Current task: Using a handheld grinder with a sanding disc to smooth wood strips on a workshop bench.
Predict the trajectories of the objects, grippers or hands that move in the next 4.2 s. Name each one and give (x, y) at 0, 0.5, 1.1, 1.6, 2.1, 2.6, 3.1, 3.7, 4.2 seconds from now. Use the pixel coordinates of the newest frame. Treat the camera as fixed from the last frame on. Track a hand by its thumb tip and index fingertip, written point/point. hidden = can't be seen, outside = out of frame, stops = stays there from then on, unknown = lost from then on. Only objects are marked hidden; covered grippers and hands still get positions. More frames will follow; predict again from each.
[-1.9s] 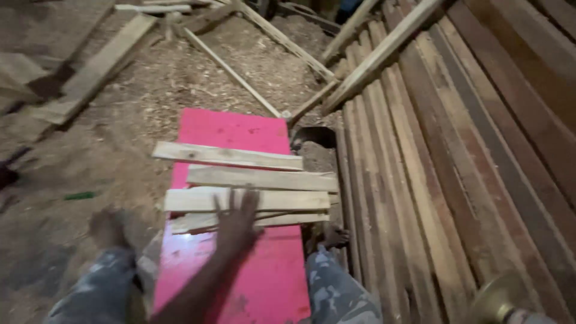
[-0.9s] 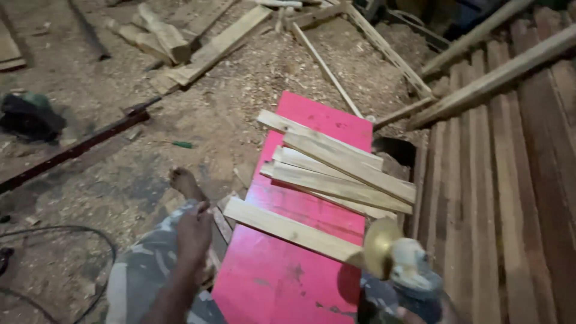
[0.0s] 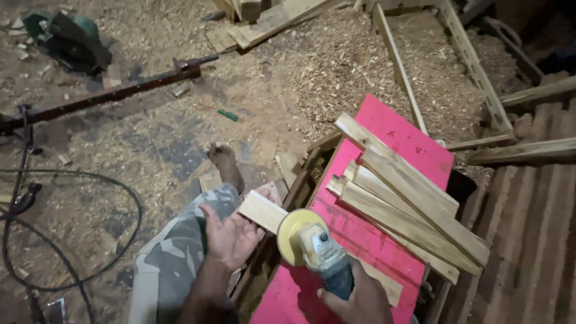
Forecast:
angle grinder with yellow sanding disc: (319, 252) (298, 236) (293, 231) (313, 247) (329, 263) (360, 289) (393, 317) outside outside
pale wood strip: (317, 248) (316, 249) (318, 250) (317, 251) (316, 249) (312, 254) (310, 255) (311, 254) (302, 253)
left hand: (198, 202)/(262, 193) (196, 205)/(266, 194) (198, 208)/(265, 198) (204, 203)/(266, 197) (246, 209)/(260, 195) (245, 209)/(253, 199) (244, 211)/(251, 202) (241, 205)/(252, 202) (233, 206)/(241, 200)
right hand: (319, 293)/(343, 254) (299, 277)/(321, 238) (294, 272)/(316, 231) (313, 290)/(337, 254) (329, 307)/(353, 271) outside/(383, 296) outside outside outside

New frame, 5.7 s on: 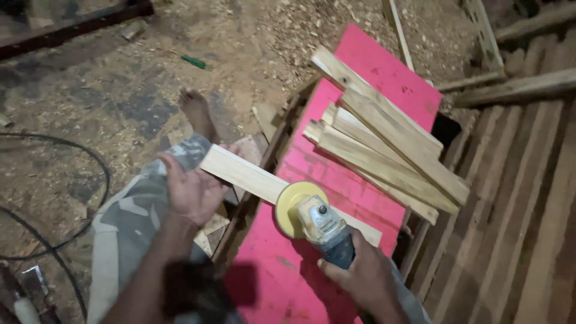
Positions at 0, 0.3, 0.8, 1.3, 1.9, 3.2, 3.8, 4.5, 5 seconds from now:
angle grinder with yellow sanding disc: (317, 222) (291, 204) (258, 187) (290, 206) (360, 251) (289, 194) (326, 223) (438, 290) (350, 251)
pale wood strip: (286, 196) (284, 194) (284, 197) (287, 200) (291, 200) (309, 203) (300, 200) (292, 199) (296, 217)
left hand: (156, 155)/(227, 146) (148, 152)/(231, 142) (143, 150)/(234, 144) (157, 148)/(232, 142) (222, 164)/(232, 151) (232, 170)/(242, 157) (231, 175)/(234, 162) (215, 171)/(223, 157) (220, 162)/(229, 163)
right hand: (318, 263)/(343, 229) (294, 246)/(320, 216) (263, 232)/(292, 201) (290, 246)/(318, 212) (360, 291)/(384, 257) (289, 246)/(323, 197) (326, 268)/(356, 233) (433, 323)/(450, 318) (350, 306)/(374, 258)

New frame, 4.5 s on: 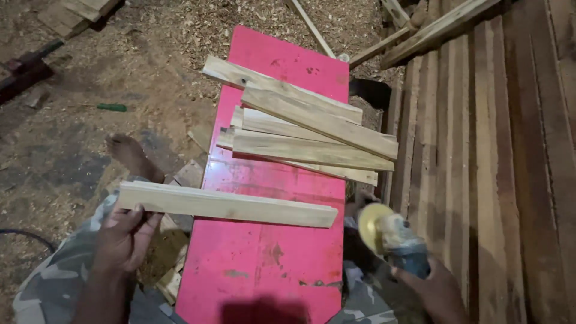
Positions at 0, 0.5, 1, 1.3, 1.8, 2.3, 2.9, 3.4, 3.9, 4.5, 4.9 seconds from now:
angle grinder with yellow sanding disc: (394, 239) (290, 234) (185, 228) (246, 236) (362, 255) (352, 240) (178, 199) (239, 213) (345, 231) (348, 227) (206, 226)
pale wood strip: (229, 205) (226, 221) (218, 221) (216, 218) (225, 215) (239, 210) (225, 200) (232, 200) (228, 203) (221, 211) (226, 221)
left hand: (135, 205)/(141, 189) (128, 196)/(140, 193) (126, 185)/(138, 184) (119, 182)/(127, 184) (116, 192)/(128, 190) (133, 188)/(154, 181) (112, 195)/(153, 175) (119, 197)/(145, 178) (118, 197)/(146, 180) (115, 189)/(129, 193) (114, 190)/(126, 191)
right hand: (395, 272)/(413, 261) (300, 286)/(315, 233) (199, 282)/(224, 218) (261, 284)/(271, 224) (364, 292)/(370, 265) (353, 279)/(369, 248) (190, 246)/(215, 193) (245, 259)/(269, 213) (344, 265)/(364, 246) (347, 272)/(369, 240) (224, 279)/(244, 214)

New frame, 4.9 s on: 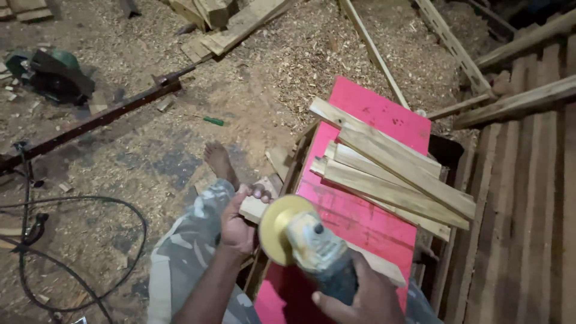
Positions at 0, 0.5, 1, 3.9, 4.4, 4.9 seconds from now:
angle grinder with yellow sanding disc: (310, 243) (315, 252) (391, 300) hidden (330, 230) (299, 214)
pale wood strip: (322, 243) (323, 243) (287, 236) (126, 144) stops
tan wood strip: (406, 172) (406, 172) (406, 172) (327, 217) (307, 213) (306, 211)
left hand: (241, 192)/(248, 196) (238, 190)/(247, 194) (230, 192)/(241, 194) (247, 181)/(252, 177) (184, 186)/(247, 172) (185, 190)/(252, 173)
right hand: (319, 296)/(345, 241) (321, 301)/(343, 251) outside/(417, 308) unknown

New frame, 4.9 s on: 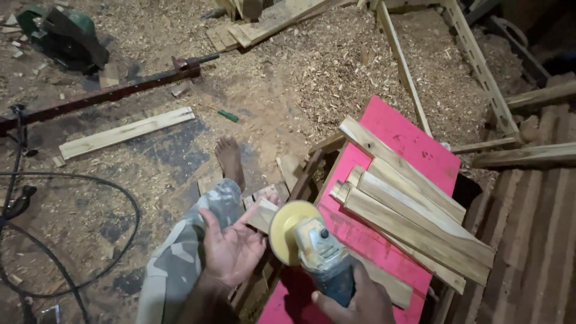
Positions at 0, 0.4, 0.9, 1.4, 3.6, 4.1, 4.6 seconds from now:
angle grinder with yellow sanding disc: (314, 248) (301, 239) (341, 267) (387, 299) hidden hidden hidden
tan wood strip: (328, 255) (330, 253) (331, 255) (338, 258) (134, 138) stops
wood strip with grey streaks: (416, 238) (416, 238) (416, 238) (416, 238) (414, 233) (352, 256) (330, 248)
left hand: (197, 209)/(271, 198) (195, 208)/(270, 198) (240, 215)/(263, 197) (245, 215)/(259, 197) (353, 217)/(370, 192) (290, 234)/(291, 202) (219, 199)/(258, 190)
right hand: (318, 297)/(345, 253) (303, 285)/(330, 238) (340, 315)/(367, 274) outside/(412, 314) unknown

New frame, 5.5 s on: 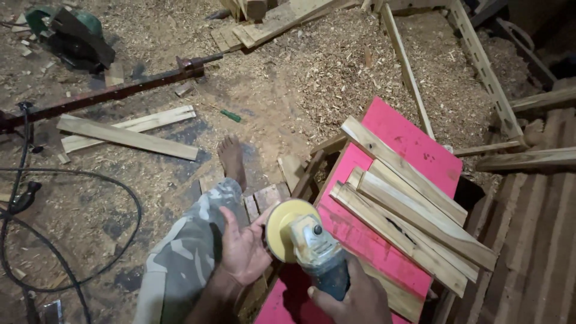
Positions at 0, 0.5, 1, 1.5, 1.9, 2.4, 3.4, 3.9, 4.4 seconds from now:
angle grinder with yellow sanding disc: (310, 244) (334, 258) (360, 286) (407, 318) outside outside outside (368, 285) (320, 247)
wood strip with grey streaks: (344, 265) (341, 262) (344, 263) (339, 260) (333, 254) (332, 254) (330, 248) (344, 257) (351, 262)
left hand: (218, 208)/(285, 204) (229, 205)/(284, 203) (272, 222)/(279, 201) (268, 215)/(278, 201) (269, 211)/(276, 200) (267, 208)/(276, 198) (269, 209)/(273, 194) (226, 204)/(284, 198) (224, 203)/(290, 200)
right hand: (311, 292)/(340, 247) (333, 307)/(364, 263) outside/(387, 295) outside outside outside outside outside/(392, 296) (319, 295)/(347, 257)

